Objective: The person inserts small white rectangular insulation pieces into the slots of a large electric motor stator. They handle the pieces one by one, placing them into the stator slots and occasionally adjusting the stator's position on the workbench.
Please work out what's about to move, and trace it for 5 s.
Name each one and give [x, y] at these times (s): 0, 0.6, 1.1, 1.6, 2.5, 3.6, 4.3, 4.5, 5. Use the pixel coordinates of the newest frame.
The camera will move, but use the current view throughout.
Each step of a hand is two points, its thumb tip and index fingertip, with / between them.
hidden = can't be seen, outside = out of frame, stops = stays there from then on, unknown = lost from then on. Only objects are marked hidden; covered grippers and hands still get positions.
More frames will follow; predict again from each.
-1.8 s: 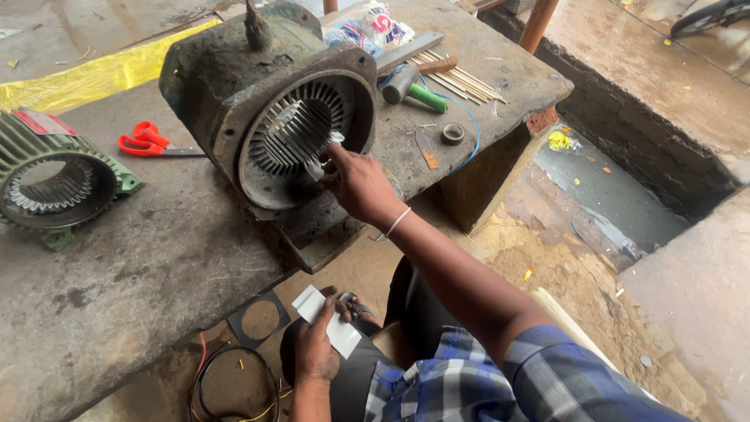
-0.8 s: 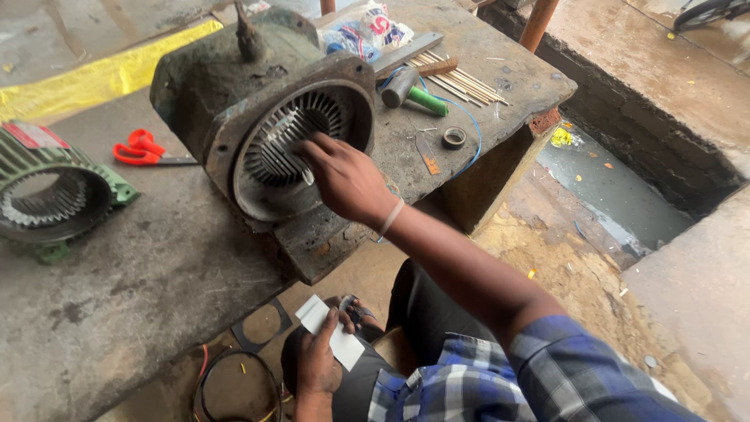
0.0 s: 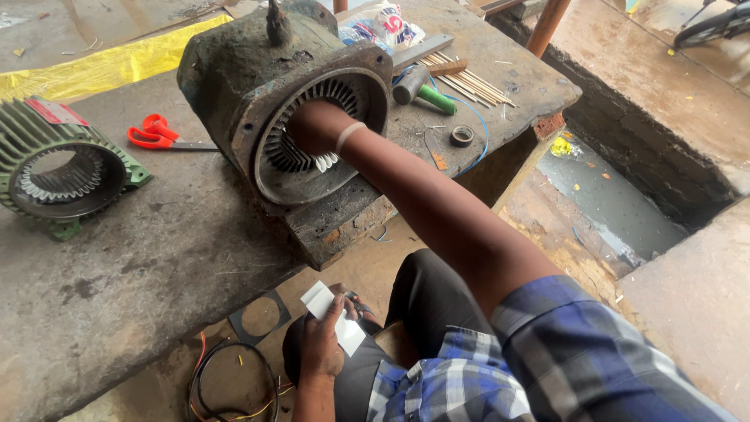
stack of white insulation pieces: [333, 318] [333, 319] [335, 318] [342, 316] [330, 315] [332, 309] [329, 301] stops
white insulation piece: hidden hidden hidden hidden [380, 308] [380, 298] [359, 129] stops
left hand: [337, 297]/[346, 287] [337, 296]/[351, 300] [339, 297]/[353, 305] [346, 310]/[346, 289] [351, 306]/[354, 310] [365, 311]/[356, 300] [350, 297]/[352, 291] stops
right hand: [312, 139]/[314, 144] [322, 170]/[317, 158] [323, 168]/[317, 155] [324, 178]/[314, 158] [387, 311]/[383, 308] [374, 317]/[364, 288] [349, 141]/[348, 133] [352, 148]/[346, 134] [355, 155]/[350, 139]

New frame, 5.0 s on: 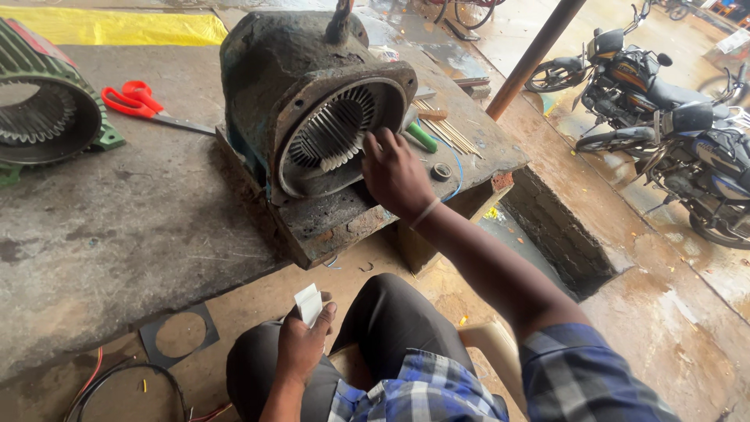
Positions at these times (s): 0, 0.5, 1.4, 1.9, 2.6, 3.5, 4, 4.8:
stack of white insulation pieces: [308, 305] [312, 306] [312, 313] [317, 327] [326, 323] [315, 318] [313, 320] [308, 317]
white insulation piece: hidden hidden hidden hidden hidden [357, 310] [357, 307] [380, 230]
left hand: [335, 304]/[331, 300] [336, 306]/[334, 304] [336, 307]/[334, 307] [328, 320]/[325, 300] [338, 310]/[336, 301] [339, 314]/[335, 318] [335, 310]/[335, 306] [332, 305]/[326, 293]
right hand: [367, 160]/[367, 144] [364, 156]/[367, 153] [362, 133]/[362, 131] [362, 136]/[369, 130] [363, 139]/[364, 127] [370, 308]/[357, 290] [360, 323]/[351, 287] [384, 239]/[379, 223]

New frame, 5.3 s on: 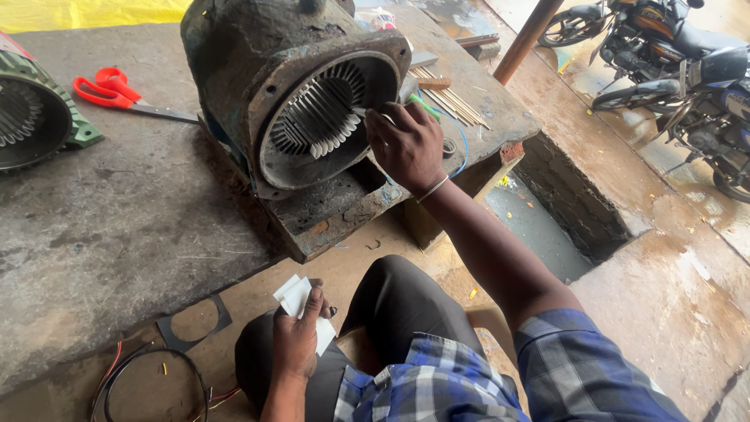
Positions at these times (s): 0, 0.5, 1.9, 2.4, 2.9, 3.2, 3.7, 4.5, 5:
stack of white insulation pieces: [304, 311] [305, 311] [313, 311] [313, 312] [314, 316] [324, 310] [306, 307] [308, 307] [298, 311]
white insulation piece: hidden hidden hidden hidden hidden hidden [336, 291] [351, 301] [349, 308]
left hand: [317, 290]/[326, 286] [320, 292]/[326, 287] [332, 294]/[333, 289] [332, 297]/[333, 291] [324, 308]/[317, 287] [330, 305]/[335, 291] [337, 303]/[335, 298] [332, 299]/[332, 295] [318, 304]/[315, 290]
right hand: [369, 125]/[367, 116] [370, 146]/[359, 112] [360, 126]/[365, 117] [355, 94]/[366, 116] [356, 100]/[360, 101] [355, 91]/[356, 104] [356, 303]/[351, 284] [354, 318]/[345, 283] [350, 329]/[336, 300]

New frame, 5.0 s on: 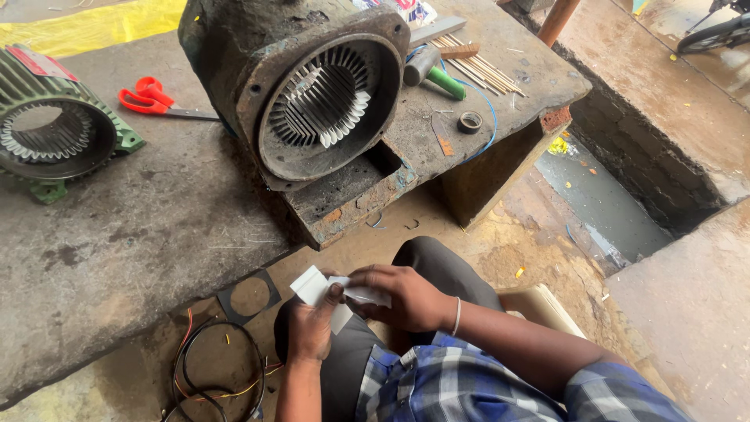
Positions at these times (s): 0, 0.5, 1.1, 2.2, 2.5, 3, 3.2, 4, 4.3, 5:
stack of white insulation pieces: [318, 295] [312, 297] [319, 298] [327, 297] [330, 299] [335, 298] [336, 297] [335, 299] [335, 301] [347, 297]
white insulation piece: [363, 293] [343, 185] [323, 149] [331, 146] [326, 138] stops
left hand: [334, 289]/[334, 275] [312, 278]/[320, 265] [320, 273]/[331, 264] [330, 274]/[339, 269] [332, 276]/[340, 270] [338, 275]/[349, 272] [342, 274]/[350, 272] [339, 277]/[349, 279] [338, 278]/[347, 281] [355, 290]/[358, 273]
right hand: [361, 314]/[347, 287] [357, 222]/[344, 193] [335, 177]/[323, 146] [336, 166]/[349, 170] [324, 153]/[337, 152] [324, 156]/[336, 155] [324, 156]/[335, 157] [326, 154]/[347, 130] [324, 150]/[344, 129] [364, 208]/[376, 205]

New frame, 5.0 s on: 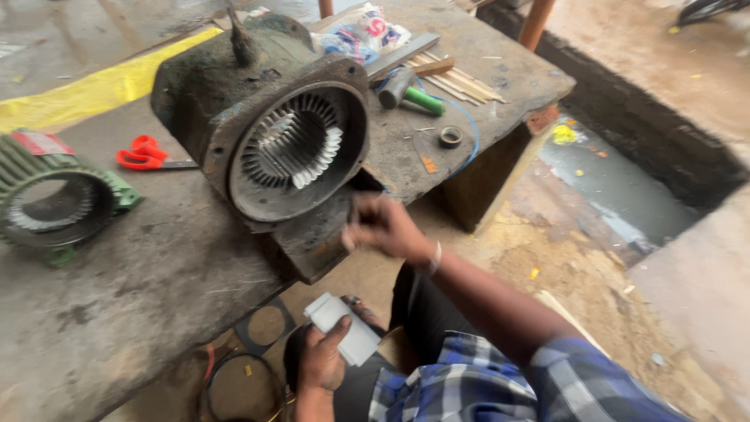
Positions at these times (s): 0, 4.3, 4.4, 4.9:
stack of white insulation pieces: [342, 328] hidden [308, 337] [317, 331]
white insulation piece: hidden hidden [327, 278] [296, 195]
left hand: [348, 321]/[352, 302] [318, 308]/[327, 298] [303, 326]/[309, 313] [313, 307]/[324, 299]
right hand: [342, 243]/[357, 236] [376, 338]/[343, 320] [369, 312]/[337, 294] [311, 218]/[297, 190]

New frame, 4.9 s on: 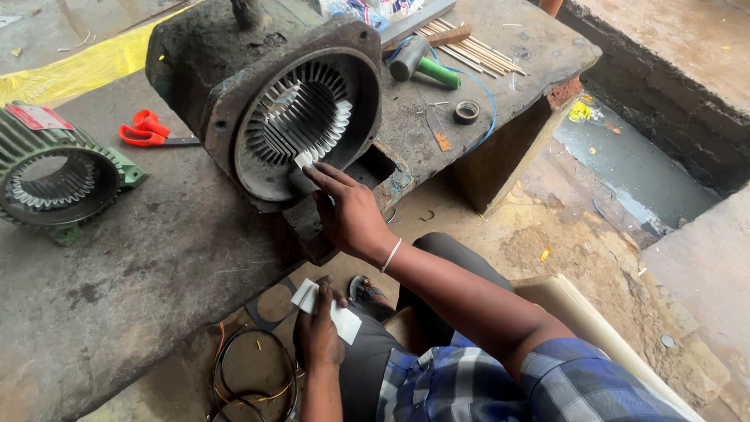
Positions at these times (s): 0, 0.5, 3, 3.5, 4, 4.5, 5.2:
white insulation piece: [304, 173] [299, 170] hidden hidden hidden [305, 160] [302, 158]
right hand: [319, 198]/[304, 169] [312, 184]/[297, 162] unknown

